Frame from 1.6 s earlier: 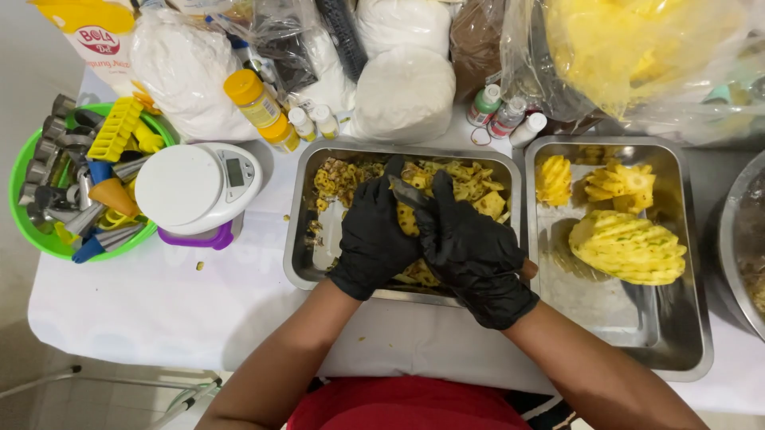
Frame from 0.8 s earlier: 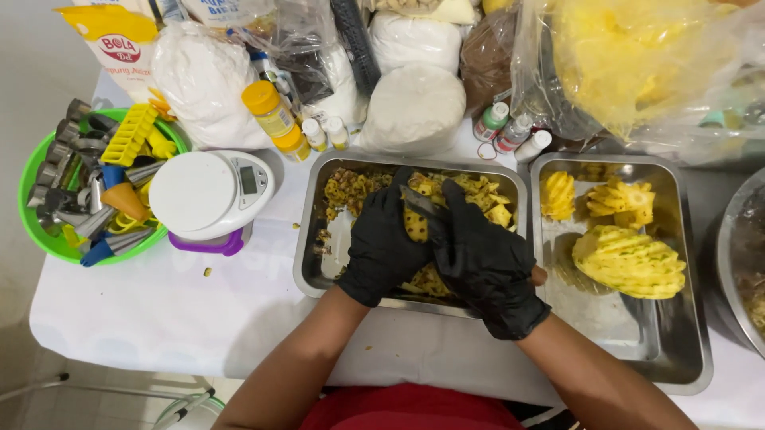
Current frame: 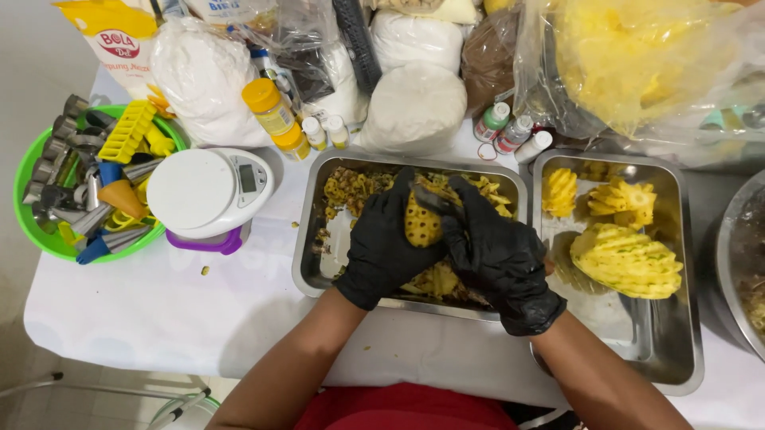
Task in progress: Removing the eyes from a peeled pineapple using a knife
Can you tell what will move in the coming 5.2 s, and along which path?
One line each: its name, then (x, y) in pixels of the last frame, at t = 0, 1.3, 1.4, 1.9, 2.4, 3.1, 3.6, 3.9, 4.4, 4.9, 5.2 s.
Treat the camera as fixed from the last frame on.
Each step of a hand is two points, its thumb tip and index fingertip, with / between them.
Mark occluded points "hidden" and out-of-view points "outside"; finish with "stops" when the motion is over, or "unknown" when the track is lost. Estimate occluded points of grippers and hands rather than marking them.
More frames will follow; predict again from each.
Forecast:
peeled pineapple with brown eyes: (423, 219) (423, 227) (423, 228) (421, 220) (424, 221) (428, 224) (431, 222) (429, 213) (407, 217) (402, 227) (404, 224)
knife with wooden handle: (454, 211) (444, 218) (444, 218) (449, 217) (452, 218) (450, 209) (460, 197) (470, 194) (462, 209) (459, 216) (451, 215)
left hand: (457, 251)/(413, 188) (440, 233)/(410, 177) (440, 233)/(408, 179) (442, 253)/(412, 172) (452, 257)/(416, 182) (454, 258)/(421, 183) (459, 258)/(424, 173) (455, 250)/(410, 171) (427, 258)/(386, 165) (426, 269)/(388, 181) (434, 228)/(384, 176)
right hand: (450, 219)/(470, 183) (443, 228)/(456, 194) (444, 227)/(456, 194) (448, 228)/(463, 195) (451, 232)/(468, 197) (442, 231)/(463, 190) (444, 231)/(470, 186) (445, 227)/(473, 178) (444, 239)/(479, 187) (431, 237)/(472, 178) (436, 214)/(464, 182)

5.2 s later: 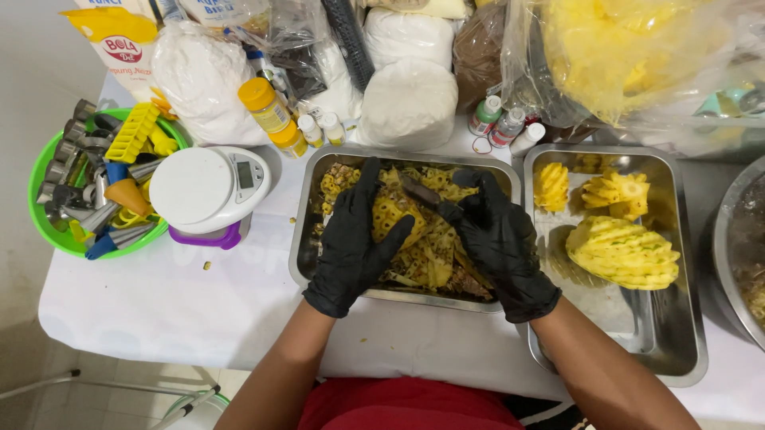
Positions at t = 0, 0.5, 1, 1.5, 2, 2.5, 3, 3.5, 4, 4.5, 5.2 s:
peeled pineapple with brown eyes: (393, 214) (393, 215) (399, 220) (390, 213) (394, 217) (395, 226) (395, 227) (434, 205) (442, 190) (440, 176) (415, 177)
knife with wooden handle: (442, 205) (432, 211) (441, 212) (439, 212) (458, 204) (445, 204) (449, 205) (462, 203) (475, 201) (490, 199) (437, 218)
left hand: (422, 217)/(373, 167) (395, 199)/(366, 162) (396, 191)/(367, 157) (410, 198)/(365, 159) (418, 254)/(373, 179) (394, 259)/(402, 187) (402, 266)/(386, 183) (438, 234)/(404, 163) (456, 215)/(410, 132) (401, 161)/(421, 149) (370, 162)/(410, 146)
right hand: (427, 205)/(454, 173) (425, 207)/(452, 176) (426, 212)/(450, 182) (425, 215)/(447, 185) (422, 212)/(444, 182) (427, 208)/(448, 184) (431, 208)/(453, 178) (441, 204)/(463, 169) (447, 203)/(470, 162) (445, 213)/(462, 168) (437, 223)/(444, 174)

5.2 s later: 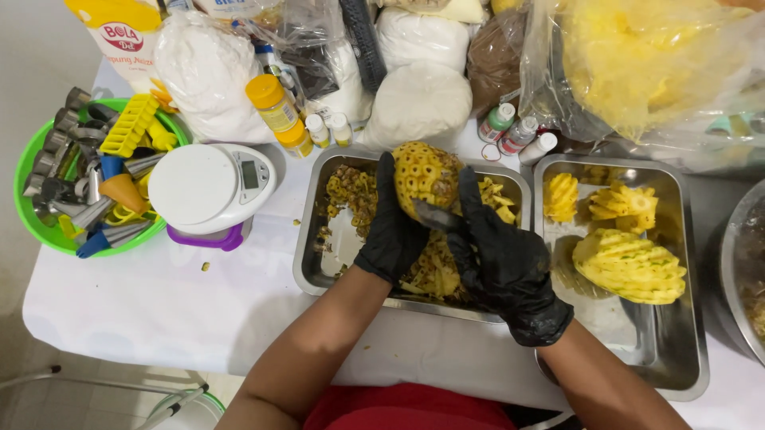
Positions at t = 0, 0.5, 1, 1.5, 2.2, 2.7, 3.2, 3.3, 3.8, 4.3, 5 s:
peeled pineapple with brown eyes: (427, 180) (417, 186) (417, 189) (416, 187) (406, 189) (409, 194) stops
knife with wooden handle: (455, 225) (444, 236) (442, 235) (442, 232) (446, 233) (442, 223) (437, 227) (442, 224) (438, 224) (435, 226) (442, 214)
left hand: (383, 163)/(422, 148) (380, 160)/(425, 152) (385, 161)/(433, 163) (387, 173)/(411, 156) (371, 172)/(404, 154) (376, 177)/(378, 155) (372, 189)/(384, 165) (383, 199)/(376, 167) (364, 181)/(388, 155) (368, 177)/(389, 149) (361, 174)/(394, 150)
right hand: (454, 230)/(466, 180) (448, 232)/(459, 187) (441, 235)/(451, 191) (439, 236)/(445, 192) (448, 233)/(454, 189) (446, 235)/(453, 191) (450, 234)/(458, 190) (450, 234)/(459, 189) (454, 230)/(463, 184) (455, 232)/(467, 186) (448, 238)/(461, 191)

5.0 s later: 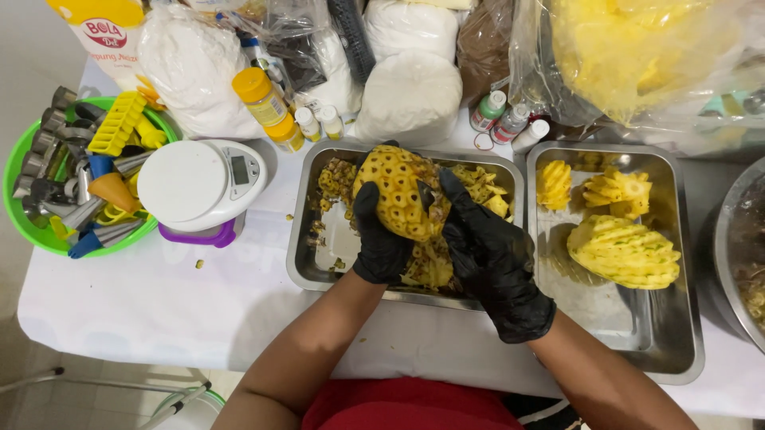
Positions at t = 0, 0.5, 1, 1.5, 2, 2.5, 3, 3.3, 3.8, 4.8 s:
peeled pineapple with brown eyes: (400, 192) (401, 186) (411, 196) (419, 196) (400, 188) (413, 186) (430, 180) (425, 176) (415, 179) (414, 178)
knife with wooden handle: (435, 207) (448, 202) (485, 205) (505, 197) (467, 191) (468, 190) (469, 188) (470, 187) (438, 224) (435, 221)
left hand: (353, 169)/(386, 144) (361, 174)/(387, 151) (382, 184)/(393, 162) (383, 162)/(417, 153) (370, 162)/(410, 150) (373, 159)/(418, 148) (379, 158)/(428, 150) (380, 154)/(418, 147) (368, 154)/(412, 151) (377, 163)/(408, 149)
right hand: (441, 231)/(453, 183) (440, 218)/(451, 170) (466, 210)/(484, 187) (472, 209)/(480, 193) (476, 211)/(458, 189) (442, 190)/(473, 177) (435, 206)/(485, 164) (452, 199)/(466, 162) (462, 219)/(458, 179) (444, 228)/(439, 194)

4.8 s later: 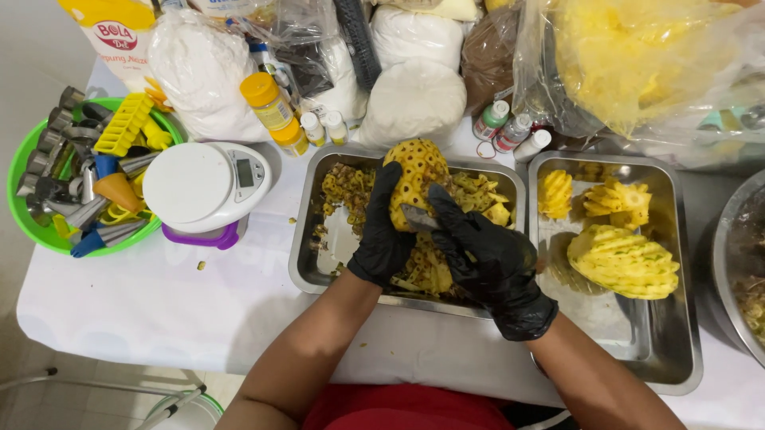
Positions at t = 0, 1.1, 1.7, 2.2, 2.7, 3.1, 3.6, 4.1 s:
peeled pineapple with brown eyes: (416, 184) (349, 223) (346, 237) stops
knife with wooden handle: (438, 227) (446, 225) (418, 228) (445, 206) (469, 204) (433, 232) (388, 252) (379, 251)
left hand: (381, 168)/(410, 155) (376, 244)/(334, 193) (375, 252)/(330, 219) (375, 245)/(328, 218) (374, 245)/(326, 221) (372, 251)/(325, 219) (374, 254)/(314, 209) (377, 250)/(314, 207)
right hand: (446, 234)/(441, 200) (437, 237)/(441, 197) (418, 249)/(415, 203) (452, 219)/(425, 207) (451, 218)/(441, 221) (409, 246)/(419, 199) (403, 277)/(389, 244) (388, 278)/(375, 244)

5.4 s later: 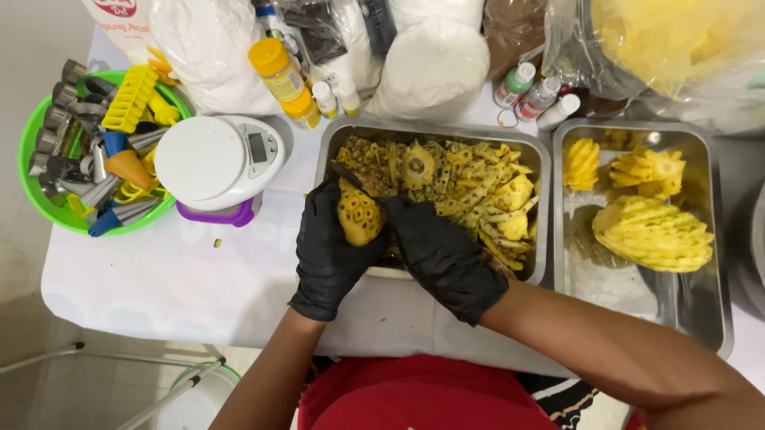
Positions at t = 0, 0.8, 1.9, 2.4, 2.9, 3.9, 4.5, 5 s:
knife with wooden handle: (380, 199) (415, 225) (418, 216) (414, 213) (428, 216) (412, 202) (421, 221) (408, 230)
left hand: (395, 224)/(341, 180) (398, 234)/(343, 188) (394, 242)/(347, 192) (394, 241)/(346, 190) (397, 242)/(347, 192) (398, 240)/(344, 192) (397, 222)/(350, 177) (396, 241)/(344, 183)
right hand: (391, 232)/(379, 195) (421, 255)/(412, 218) (412, 243)/(405, 206) (408, 245)/(403, 207) (414, 251)/(409, 213) (397, 228)/(394, 188) (418, 257)/(417, 219) (413, 265)/(414, 227)

